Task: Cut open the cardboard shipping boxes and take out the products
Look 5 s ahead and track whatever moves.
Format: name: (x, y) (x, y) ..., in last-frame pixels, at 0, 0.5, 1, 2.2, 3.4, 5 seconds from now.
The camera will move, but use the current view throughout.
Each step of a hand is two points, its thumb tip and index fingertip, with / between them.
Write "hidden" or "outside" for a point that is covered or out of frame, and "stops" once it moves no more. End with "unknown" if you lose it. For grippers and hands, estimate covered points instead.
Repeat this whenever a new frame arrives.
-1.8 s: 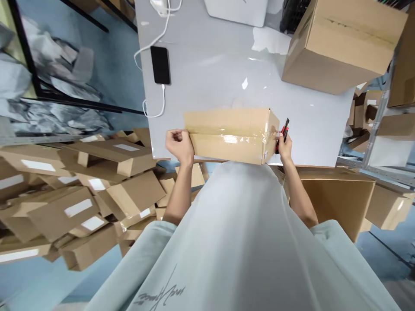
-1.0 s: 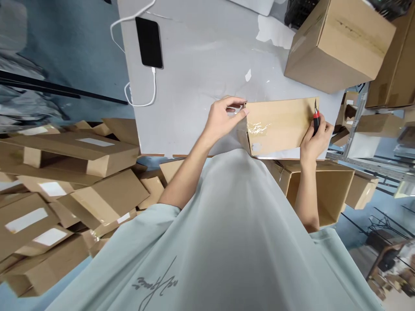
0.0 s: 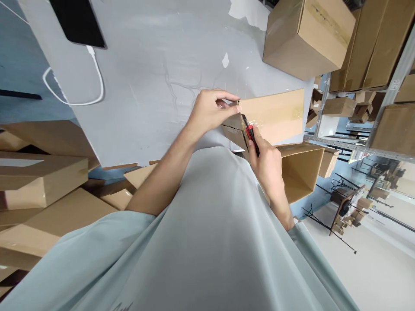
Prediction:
long cardboard shipping box: (267, 120) (267, 122) (270, 125) (267, 115) (276, 117) (236, 116)
red and black utility knife: (251, 136) (249, 135) (250, 141) hidden (310, 120) (281, 121)
left hand: (242, 109)/(239, 101) (243, 108)/(243, 102) (242, 112)/(244, 105) (247, 118)/(228, 94) (296, 116)/(289, 110) (212, 118)/(199, 118)
right hand: (251, 143)/(252, 124) (251, 149)/(252, 128) (254, 155)/(254, 136) unknown

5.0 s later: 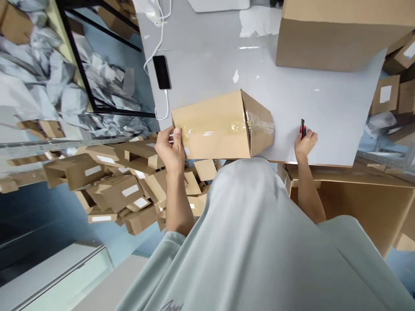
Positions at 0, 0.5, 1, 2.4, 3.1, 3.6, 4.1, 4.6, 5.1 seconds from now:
long cardboard shipping box: (220, 125) (228, 137) (224, 128) (205, 128) (210, 127) (210, 126) (210, 126) (210, 125) (224, 122)
red and black utility knife: (303, 130) (303, 136) (303, 136) (303, 136) (301, 136) (299, 130) (267, 142) (265, 142) (275, 146)
right hand: (300, 134)/(303, 129) (274, 127)/(273, 126) (257, 134)/(268, 124) (240, 123)/(256, 139) (296, 131)/(301, 133) (292, 138)/(298, 133) (267, 149)/(260, 138) (271, 149)/(258, 139) (276, 151)/(271, 143)

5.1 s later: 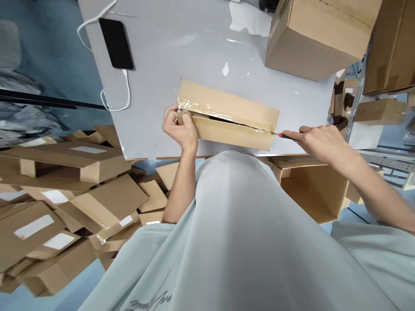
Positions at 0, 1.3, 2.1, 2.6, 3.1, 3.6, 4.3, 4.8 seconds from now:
long cardboard shipping box: (228, 116) (211, 112) (208, 110) (218, 99) (219, 102) (220, 115) (213, 122) (212, 116)
red and black utility knife: (287, 136) (270, 124) (271, 128) (276, 128) (276, 125) (274, 136) stops
green and pink product box: hidden hidden hidden hidden hidden (217, 124) (222, 126) (225, 127)
left hand: (182, 114)/(184, 119) (236, 120)/(247, 98) (241, 116)/(249, 91) (254, 81)/(250, 80) (254, 79)/(249, 74) (251, 83)/(249, 79) (229, 124)/(240, 115) (222, 127)/(226, 119)
right hand: (292, 139)/(282, 134) (255, 130)/(258, 133) (273, 130)/(272, 126) (275, 134)/(275, 131) (265, 120)/(265, 115) (236, 152)/(233, 156) (236, 156)/(232, 155) (232, 158)/(225, 156)

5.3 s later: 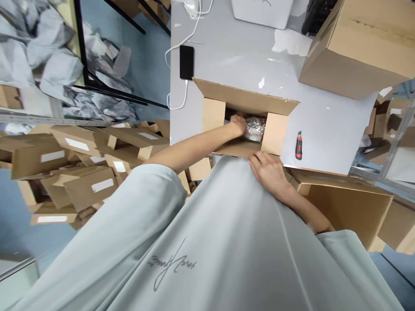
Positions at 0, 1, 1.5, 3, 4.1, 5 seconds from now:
long cardboard shipping box: (245, 121) (246, 124) (238, 109) stops
green and pink product box: (251, 132) (248, 131) (231, 128) (258, 122) (252, 121) (243, 104)
right hand: (252, 161)/(249, 161) (250, 157)/(247, 157) (254, 142)/(271, 106) (286, 142)/(273, 146) (257, 160)/(269, 146) (240, 148)/(262, 126)

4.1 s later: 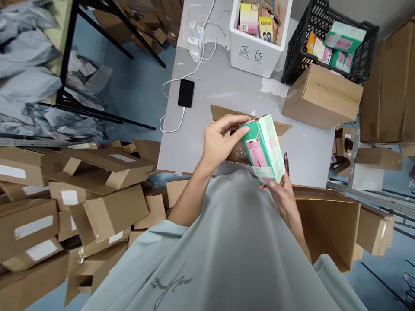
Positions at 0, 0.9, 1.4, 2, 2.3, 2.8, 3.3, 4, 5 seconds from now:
green and pink product box: (263, 150) (255, 138) (266, 136) (279, 136) (292, 141) (309, 150) (298, 148) (258, 149) (247, 138)
left hand: (252, 129)/(250, 119) (250, 114)/(243, 107) (259, 158)/(254, 143) (278, 160)/(263, 144) (289, 168)/(278, 153) (304, 180)/(293, 157) (296, 176)/(279, 147) (249, 175)/(244, 151) (235, 164)/(228, 146)
right hand: (268, 181)/(272, 168) (252, 171)/(268, 153) (275, 162)/(273, 152) (275, 165)/(287, 150) (291, 170)/(293, 155) (303, 166)/(309, 150) (301, 167)/(304, 148) (259, 163)/(275, 130) (257, 122)/(264, 101)

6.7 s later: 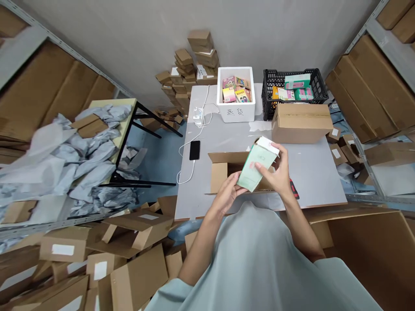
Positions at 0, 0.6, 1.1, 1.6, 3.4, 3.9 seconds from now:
long cardboard shipping box: (233, 170) (233, 170) (233, 170) (233, 170) (113, 293) (130, 273)
green and pink product box: (257, 164) (287, 160) (305, 139) (303, 69) hidden hidden
left hand: (238, 172)/(244, 172) (267, 158)/(259, 146) (310, 149)/(295, 142) (311, 83)/(301, 79) unknown
right hand: (256, 164)/(270, 146) (294, 170)/(314, 156) (305, 159)/(304, 148) (299, 85)/(296, 83) (145, 260)/(152, 250) (189, 236)/(191, 236)

